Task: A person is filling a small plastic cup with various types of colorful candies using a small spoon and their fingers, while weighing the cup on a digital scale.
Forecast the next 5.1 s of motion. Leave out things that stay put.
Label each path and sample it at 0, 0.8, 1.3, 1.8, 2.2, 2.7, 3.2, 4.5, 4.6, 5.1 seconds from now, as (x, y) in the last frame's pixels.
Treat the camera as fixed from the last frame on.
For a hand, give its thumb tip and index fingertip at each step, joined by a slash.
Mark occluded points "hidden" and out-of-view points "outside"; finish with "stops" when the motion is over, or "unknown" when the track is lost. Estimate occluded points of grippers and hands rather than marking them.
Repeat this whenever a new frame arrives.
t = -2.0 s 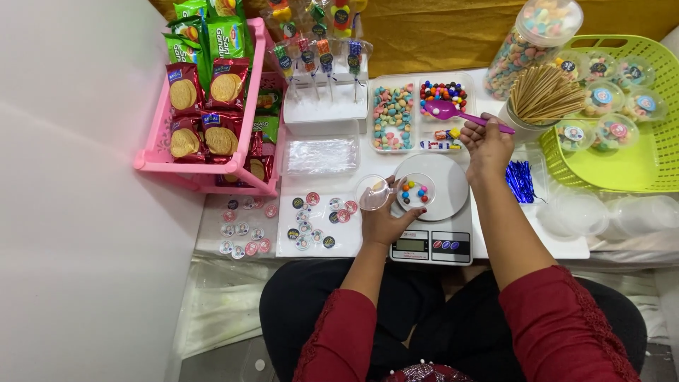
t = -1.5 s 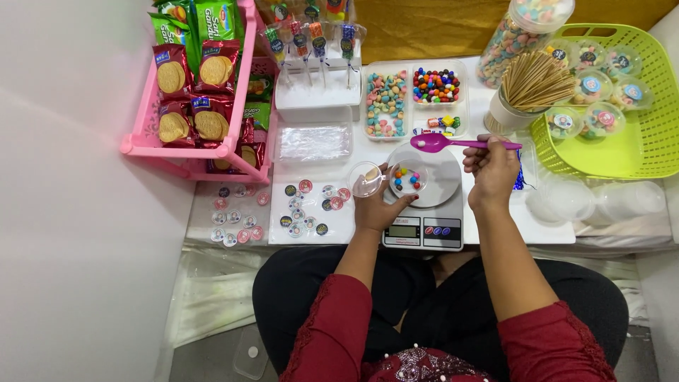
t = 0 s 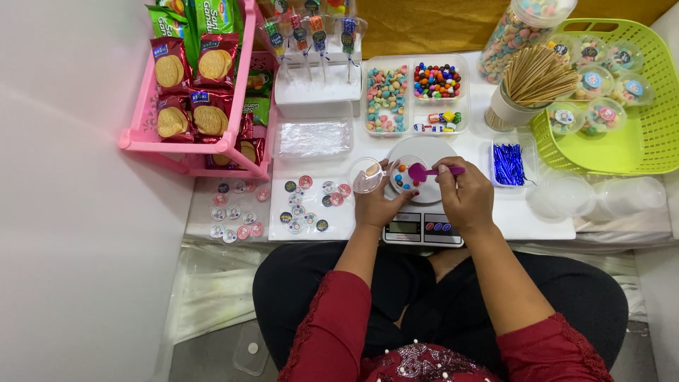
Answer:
purple plastic spoon: (433, 172) (426, 174) (429, 166) (426, 167) (462, 123) (461, 83) (467, 89) (469, 103) (470, 108) (462, 160)
right hand: (445, 164)/(437, 170) (440, 165)/(430, 172) (444, 161)/(435, 167) (443, 159)/(434, 167) (484, 117)/(471, 121) (472, 79)/(465, 80) (487, 88)/(482, 86) (496, 111)/(490, 106) (497, 116)/(492, 111) (496, 158)/(487, 156)

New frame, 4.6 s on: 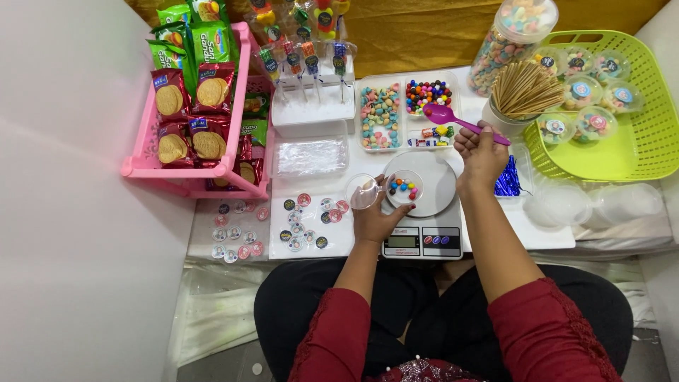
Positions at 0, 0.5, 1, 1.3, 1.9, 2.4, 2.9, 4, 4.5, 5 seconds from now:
purple plastic spoon: (459, 122) (453, 173) (437, 192) (464, 128) (438, 109) (427, 89) (434, 100) (447, 83) (433, 84) (432, 92)
right hand: (486, 129)/(482, 124) (487, 171)/(478, 169) (462, 190)/(452, 191) (476, 135)/(470, 127) (440, 115)/(435, 109) (430, 92)/(423, 87) (438, 105)/(431, 101) (449, 85)/(446, 82) (436, 86)/(430, 83) (433, 89)/(431, 90)

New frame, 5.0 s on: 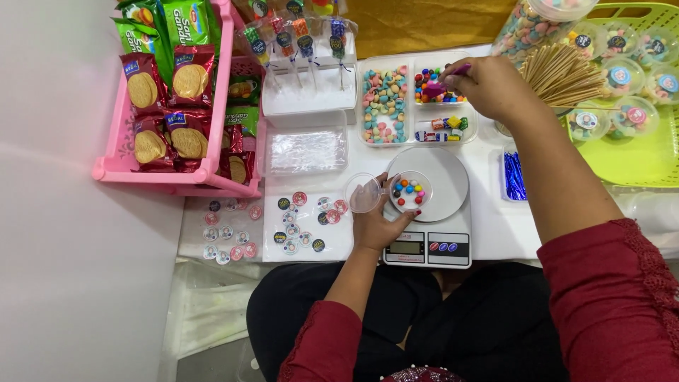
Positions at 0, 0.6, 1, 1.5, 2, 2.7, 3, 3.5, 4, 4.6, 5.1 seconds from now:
small clear plastic cup with hinged lid: (410, 191) (408, 192) (406, 190) (408, 190) (409, 191) (416, 171) (419, 164) stops
purple plastic spoon: (445, 82) (444, 91) (459, 71) (469, 71) (466, 78) (449, 91) (449, 77) (449, 85) (453, 81) (454, 79) (454, 93)
left hand: (416, 212)/(397, 179) (416, 211)/(397, 178) (415, 210)/(397, 182) (416, 210)/(395, 178) (415, 211)/(399, 178) (420, 193)/(408, 154) (420, 185)/(411, 148) stops
right hand: (446, 79)/(443, 79) (448, 83)/(443, 85) (469, 68)/(457, 70) (472, 70)/(466, 70) (468, 76)/(463, 77) (456, 97)/(448, 90) (453, 81)/(447, 74) (456, 88)/(450, 82) (461, 79)/(455, 75) (468, 70)/(461, 70) (475, 90)/(466, 88)

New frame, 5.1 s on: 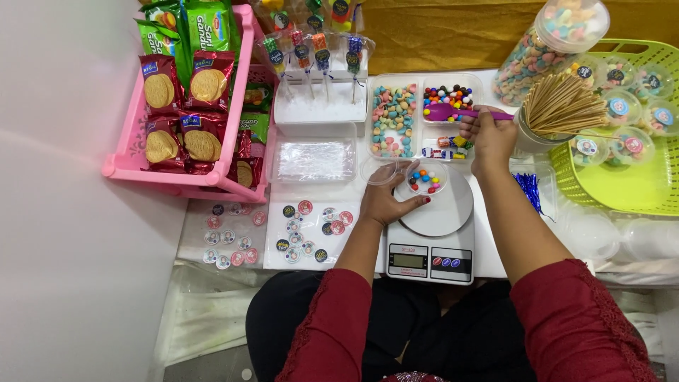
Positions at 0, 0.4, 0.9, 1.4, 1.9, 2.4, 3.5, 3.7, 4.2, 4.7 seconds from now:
purple plastic spoon: (463, 112) (468, 117) (466, 176) (494, 138) (467, 110) (464, 113) (466, 117) (474, 124) (465, 186) (495, 122)
left hand: (427, 200)/(419, 163) (426, 201)/(417, 163) (425, 205)/(418, 167) (418, 210)/(409, 172) stops
right hand: (484, 111)/(474, 108) (494, 121)/(487, 117) (488, 168)/(478, 171) (518, 137)/(507, 134) (483, 107)/(477, 104) (488, 114)/(481, 111) (490, 121)/(483, 117) (502, 127)/(494, 123) (487, 183)/(478, 184) (504, 121)/(498, 119)

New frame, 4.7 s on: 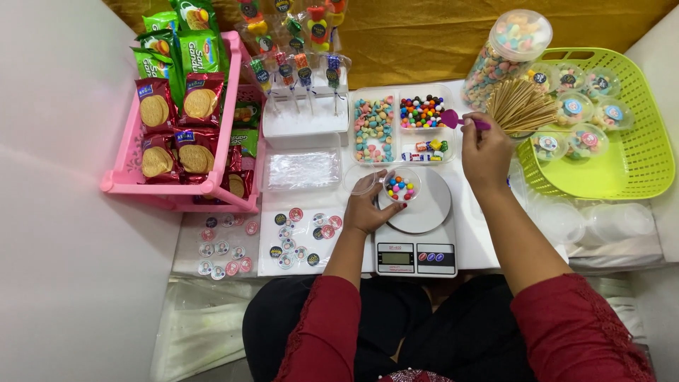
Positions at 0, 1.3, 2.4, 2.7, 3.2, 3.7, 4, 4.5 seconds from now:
purple plastic spoon: (463, 121) (442, 109) (432, 107) (428, 108) (437, 115) (451, 132) (448, 164) (466, 126)
right hand: (470, 119)/(465, 118) (448, 114)/(443, 109) (442, 108)/(436, 105) (440, 107)/(433, 103) (453, 117)/(447, 112) (478, 127)/(470, 126) (469, 153)/(461, 156) (482, 123)/(473, 122)

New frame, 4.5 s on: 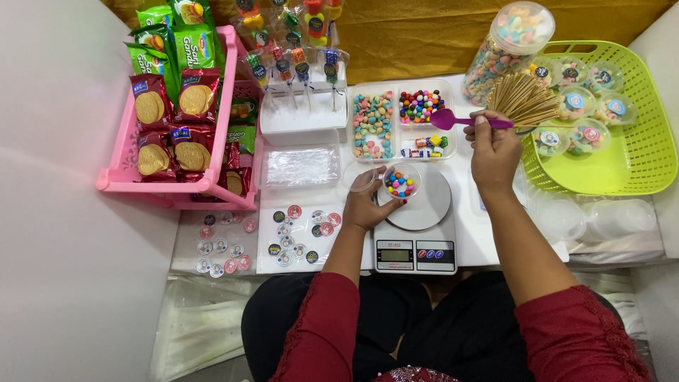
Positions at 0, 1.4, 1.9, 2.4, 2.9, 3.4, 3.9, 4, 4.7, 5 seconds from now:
purple plastic spoon: (466, 122) (436, 117) (449, 103) (445, 101) (433, 105) (434, 110) (443, 116) (447, 119) (460, 119) (432, 110)
right hand: (482, 119)/(473, 118) (442, 119)/(437, 115) (459, 102)/(452, 101) (457, 100)/(449, 97) (448, 104)/(442, 100) (448, 111)/(444, 106) (464, 117)/(458, 115) (471, 119)/(464, 116) (478, 116)/(468, 116) (444, 106)/(436, 105)

